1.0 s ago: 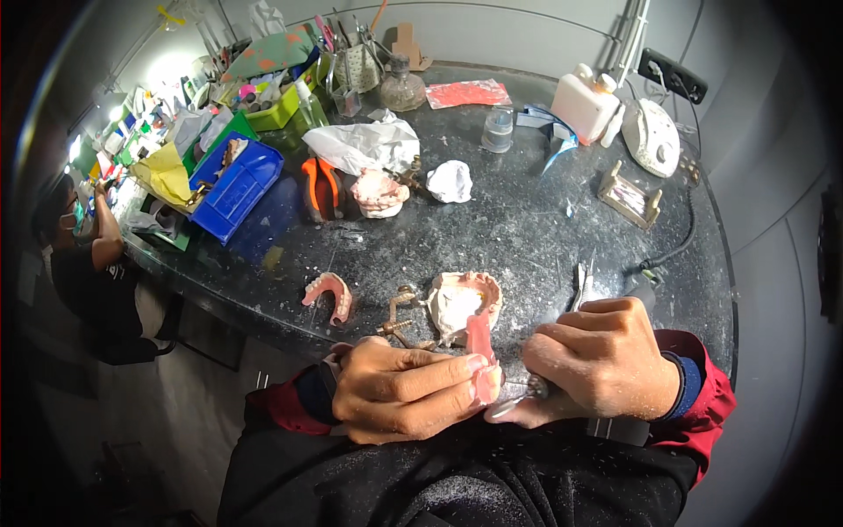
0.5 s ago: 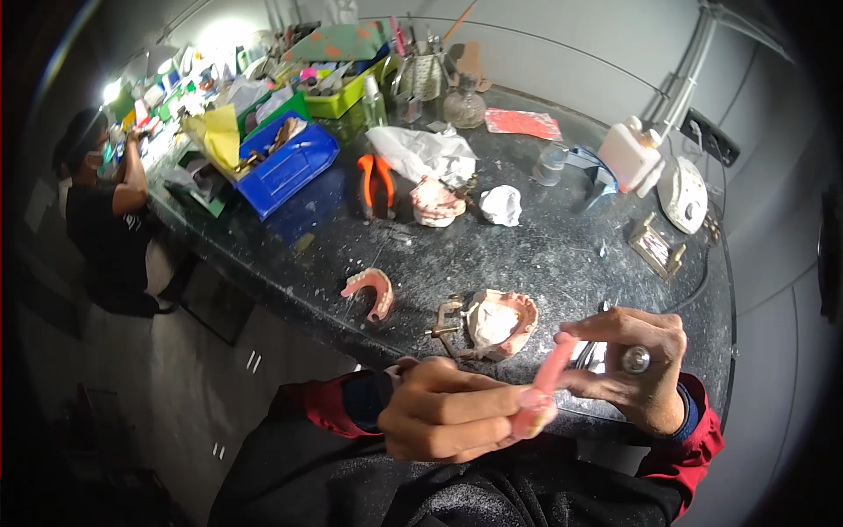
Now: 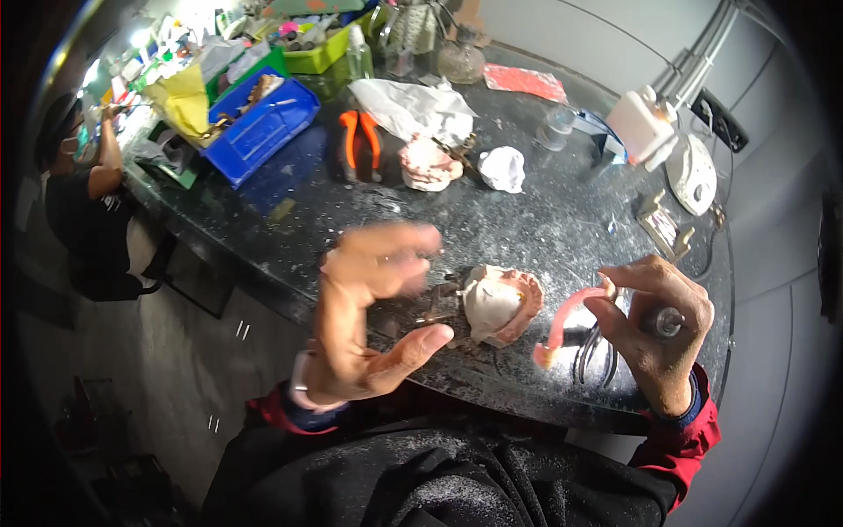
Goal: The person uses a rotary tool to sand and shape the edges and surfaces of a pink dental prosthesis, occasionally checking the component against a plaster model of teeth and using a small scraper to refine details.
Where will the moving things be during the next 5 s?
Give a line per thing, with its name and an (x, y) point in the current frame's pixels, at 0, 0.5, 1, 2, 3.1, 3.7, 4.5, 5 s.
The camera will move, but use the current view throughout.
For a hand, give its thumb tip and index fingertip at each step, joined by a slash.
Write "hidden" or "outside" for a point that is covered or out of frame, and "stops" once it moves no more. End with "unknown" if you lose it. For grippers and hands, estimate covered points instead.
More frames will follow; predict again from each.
pink partial denture with few teeth: (565, 314) (596, 317) (589, 285) (553, 355) (564, 357) (587, 352) (592, 354) (577, 348)
plaster teeth model on metal articulator: (498, 304) (498, 304) (505, 318) (555, 346) (569, 336) (591, 335) stops
rotary tool handpiece: (665, 320) (685, 335) (651, 335) (628, 400) (649, 378) (660, 372) (666, 368) (656, 375)
left hand: (453, 342)/(408, 263) (484, 293)/(533, 254) (495, 357)/(513, 282) (566, 393)/(559, 302) (565, 359)/(568, 304) (582, 390)/(578, 283) (585, 383)/(578, 285) (575, 362)/(574, 285)
right hand: (593, 306)/(609, 272) (627, 301)/(643, 273) (616, 293)/(634, 278) (579, 362)/(602, 349) (573, 380)/(616, 329) (606, 363)/(631, 303) (603, 378)/(631, 306) (592, 376)/(619, 303)

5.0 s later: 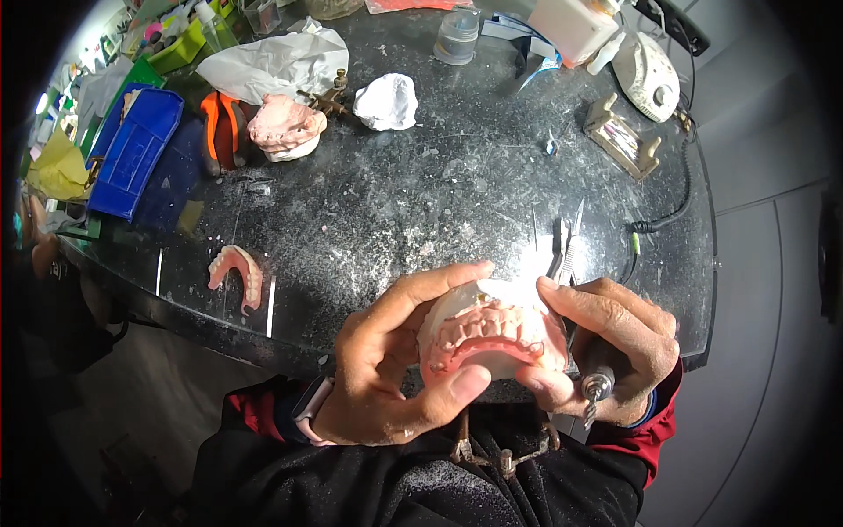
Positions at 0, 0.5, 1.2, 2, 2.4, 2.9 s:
pink partial denture with few teeth: (485, 349) (478, 346) (481, 344) (494, 337) (494, 340) (490, 299)
plaster teeth model on metal articulator: (490, 335) (484, 332) (485, 332) (498, 333) (497, 336) (465, 309)
rotary tool handpiece: (598, 381) (589, 382) (587, 383) (601, 377) (599, 376) (570, 307)
left hand: (479, 372)/(474, 261) (476, 359)/(475, 269) (470, 357)/(474, 273) (472, 384)/(469, 247) (474, 384)/(472, 247) (477, 351)/(481, 244)
right hand: (512, 378)/(547, 278) (505, 375)/(539, 286) (499, 390)/(541, 288) (531, 372)/(558, 274) (528, 356)/(556, 278) (522, 301)/(538, 273)

